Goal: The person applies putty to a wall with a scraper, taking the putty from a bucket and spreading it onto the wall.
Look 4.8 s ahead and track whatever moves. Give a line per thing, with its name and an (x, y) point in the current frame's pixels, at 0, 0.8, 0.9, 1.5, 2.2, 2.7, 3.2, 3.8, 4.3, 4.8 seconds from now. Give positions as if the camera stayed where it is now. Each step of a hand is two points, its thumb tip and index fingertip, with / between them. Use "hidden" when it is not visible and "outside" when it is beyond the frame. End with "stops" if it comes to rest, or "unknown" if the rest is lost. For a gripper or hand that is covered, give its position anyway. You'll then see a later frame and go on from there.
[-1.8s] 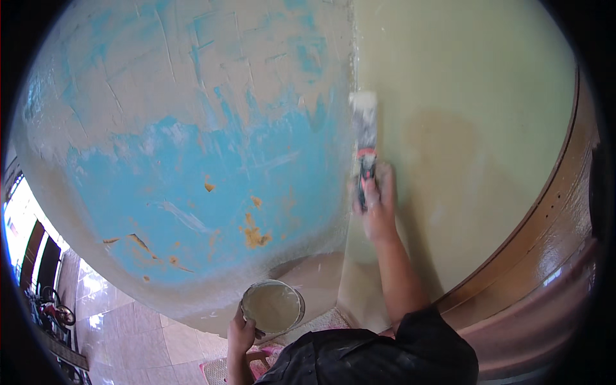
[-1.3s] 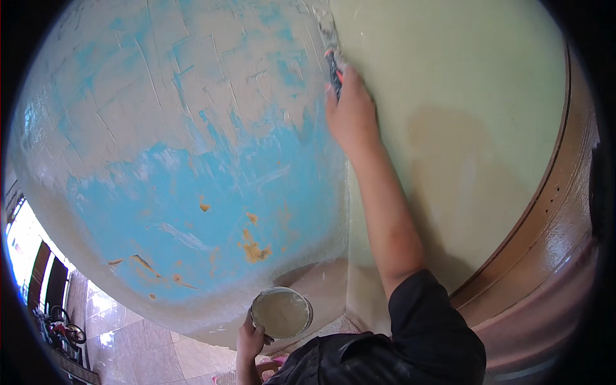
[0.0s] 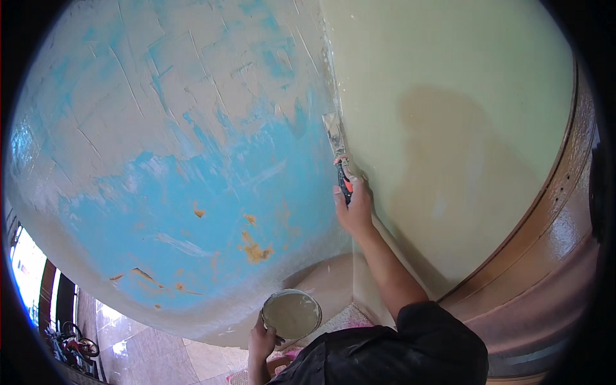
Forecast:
small round putty bucket: (291, 315) (293, 315) (291, 317) (287, 320) (293, 317) (285, 320) (269, 330) (261, 341) stops
putty scraper with black and orange handle: (340, 159) (340, 139) (339, 110) (334, 164) (336, 152) (336, 230) (300, 298) (280, 300) (259, 347) (249, 336)
left hand: (271, 328)/(266, 309) (274, 327)/(269, 311) (273, 327)/(268, 312) (270, 332)/(264, 317) (275, 327)/(269, 312) (267, 335)/(259, 318) (252, 348)/(238, 330) (246, 358)/(232, 341) stops
right hand: (334, 184)/(345, 168) (342, 173)/(350, 157) (336, 147)/(347, 126) (331, 188)/(340, 168) (333, 185)/(343, 166) (349, 250)/(347, 232) (322, 295)/(314, 286) (301, 301)/(296, 291) (263, 346)/(259, 345) (261, 348)/(252, 347)

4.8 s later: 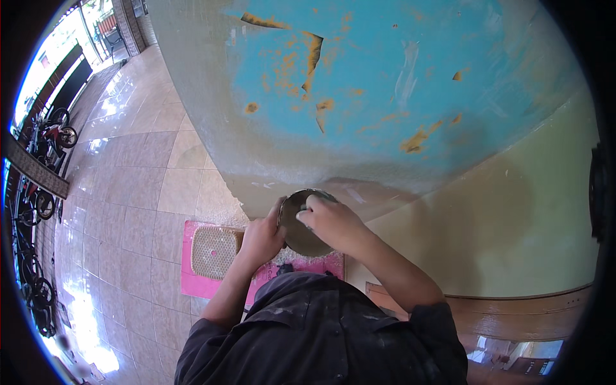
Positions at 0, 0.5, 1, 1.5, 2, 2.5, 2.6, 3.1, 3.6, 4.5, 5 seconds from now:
small round putty bucket: (308, 223) (317, 230) (329, 234) (332, 234) (324, 229) (296, 217) (302, 217) (284, 221) (288, 225) (304, 224) (311, 220)
putty scraper with black and orange handle: (306, 209) (316, 222) (341, 237) (342, 254) (333, 247) (313, 225) (300, 235) (300, 231) (316, 233) (347, 235) (358, 228)
left hand: (283, 227)/(278, 196) (292, 233)/(285, 202) (303, 244)/(293, 213) (307, 253)/(292, 225) (295, 245)/(283, 216) (269, 231)/(260, 200) (268, 229)/(259, 198) (253, 227)/(246, 196) (258, 230)/(252, 200) (278, 232)/(266, 206) (288, 230)/(272, 207)
right hand: (309, 230)/(301, 222) (323, 235)/(317, 229) (347, 244)/(343, 235) (341, 258)/(344, 248) (330, 249)/(333, 239) (308, 235)/(315, 227) (297, 237)/(305, 229) (310, 243)/(309, 229) (340, 253)/(345, 239) (365, 253)/(368, 236) (375, 244)/(374, 229)

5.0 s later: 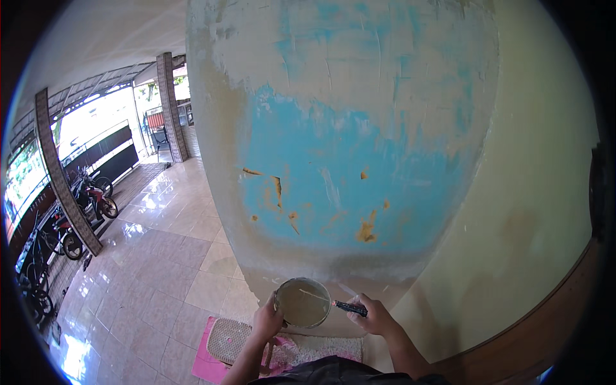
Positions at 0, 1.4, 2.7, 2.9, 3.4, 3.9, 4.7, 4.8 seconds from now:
small round putty bucket: (303, 302) (247, 293) (243, 304) (242, 306) (242, 308) (249, 307) (246, 316) (246, 316)
putty scraper with black and orange handle: (334, 303) (266, 119) (249, 2) (250, 74) (245, 79) (252, 92) (254, 54) (266, 81)
left hand: (283, 307)/(274, 291) (227, 297)/(228, 281) (225, 305)/(226, 291) (224, 308)/(224, 294) (224, 309)/(225, 295) (232, 307)/(231, 293) (228, 315)/(230, 302) (227, 315)/(228, 302)
right hand: (349, 315)/(349, 305) (282, 155)/(280, 138) (251, 39)/(260, 15) (255, 105)/(260, 80) (250, 105)/(254, 82) (259, 122)/(262, 101) (256, 100)/(262, 81) (261, 126)/(269, 109)

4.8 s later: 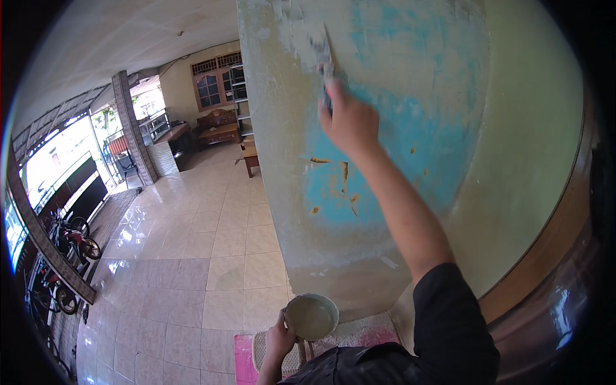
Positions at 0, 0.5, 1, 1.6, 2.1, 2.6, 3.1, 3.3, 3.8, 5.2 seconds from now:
small round putty bucket: (311, 317) (317, 318) (330, 296) (345, 295) (341, 303) (342, 298) (312, 294) (312, 291) (310, 296) (293, 286)
putty scraper with black and orange handle: (326, 67) (373, 176) (374, 261) (395, 279) (407, 264) (374, 294) (350, 295) (328, 287) (327, 296) (315, 120)
left hand: (292, 324)/(286, 310) (299, 326)/(290, 310) (310, 305)/(302, 288) (323, 307)/(312, 289) (320, 314)/(309, 293) (320, 307)/(313, 286) (290, 304)/(283, 286) (289, 299)/(283, 278) (287, 304)/(282, 283) (272, 294)/(267, 279)
right hand: (323, 112)/(330, 96) (368, 203)/(383, 187) (393, 263)/(389, 257) (411, 276)/(407, 270) (420, 261)/(416, 259) (389, 287)/(388, 284) (366, 295)/(360, 294) (338, 291)/(335, 284) (336, 295)/(338, 294) (322, 153)/(332, 136)

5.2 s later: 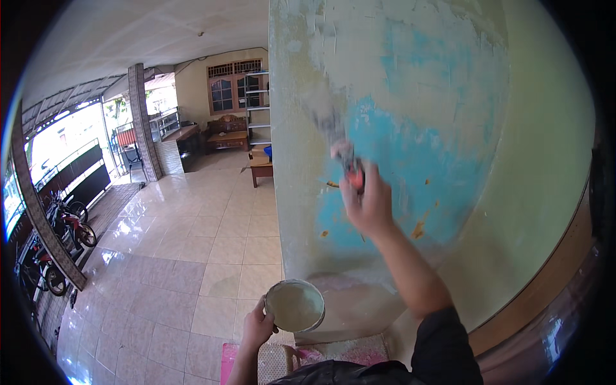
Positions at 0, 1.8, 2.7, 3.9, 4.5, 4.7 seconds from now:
small round putty bucket: (295, 306) (283, 322) (284, 321) (289, 327) (294, 329) (294, 329)
putty scraper with black and orange handle: (340, 144) (321, 108) (337, 24) (343, 70) (362, 84) (351, 178)
left hand: (272, 313)/(268, 296) (263, 326)/(261, 309) (262, 325)/(259, 307) (268, 330)/(265, 314) (271, 331)/(269, 315) (272, 331)/(270, 315)
right hand: (343, 180)/(355, 163) (331, 130)/(340, 114) (345, 44)/(356, 39) (344, 98)/(354, 86) (360, 120)/(369, 109) (349, 194)/(358, 181)

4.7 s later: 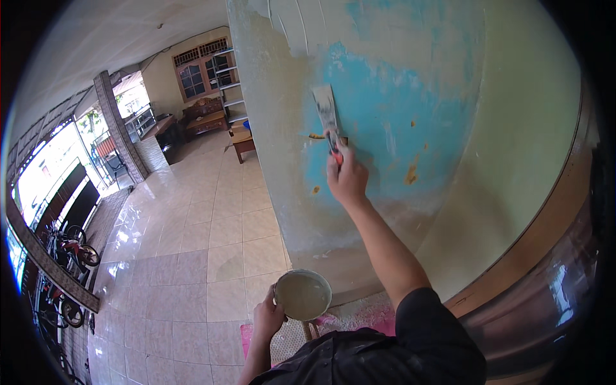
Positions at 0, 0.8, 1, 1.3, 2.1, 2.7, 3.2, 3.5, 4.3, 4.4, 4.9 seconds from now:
small round putty bucket: (302, 295) (294, 298) (295, 294) (298, 296) (300, 296) (311, 291) (362, 265) (388, 255) (407, 259) (403, 275) (392, 273)
putty scraper with black and orange handle: (330, 130) (322, 97) (310, 47) (325, 129) (334, 44) (349, 240) (398, 219) (418, 210) (436, 201) (432, 207) (432, 201)
left hand: (282, 302)/(276, 286) (275, 306)/(269, 289) (276, 302)/(270, 287) (276, 302)/(271, 288) (280, 303)/(275, 288) (288, 298)/(284, 281) (336, 273)/(330, 259) (354, 262)/(351, 251) (371, 268)/(376, 259) (377, 268)/(382, 258) (369, 271)/(377, 258)
right hand: (331, 146)/(338, 131) (322, 121)/(329, 105) (311, 80)/(323, 67) (322, 152)/(332, 136) (334, 80)/(343, 67) (353, 262)/(356, 249) (400, 240)/(399, 227) (419, 227)/(417, 216) (444, 220)/(433, 212) (443, 224)/(430, 216) (441, 221)/(432, 204)

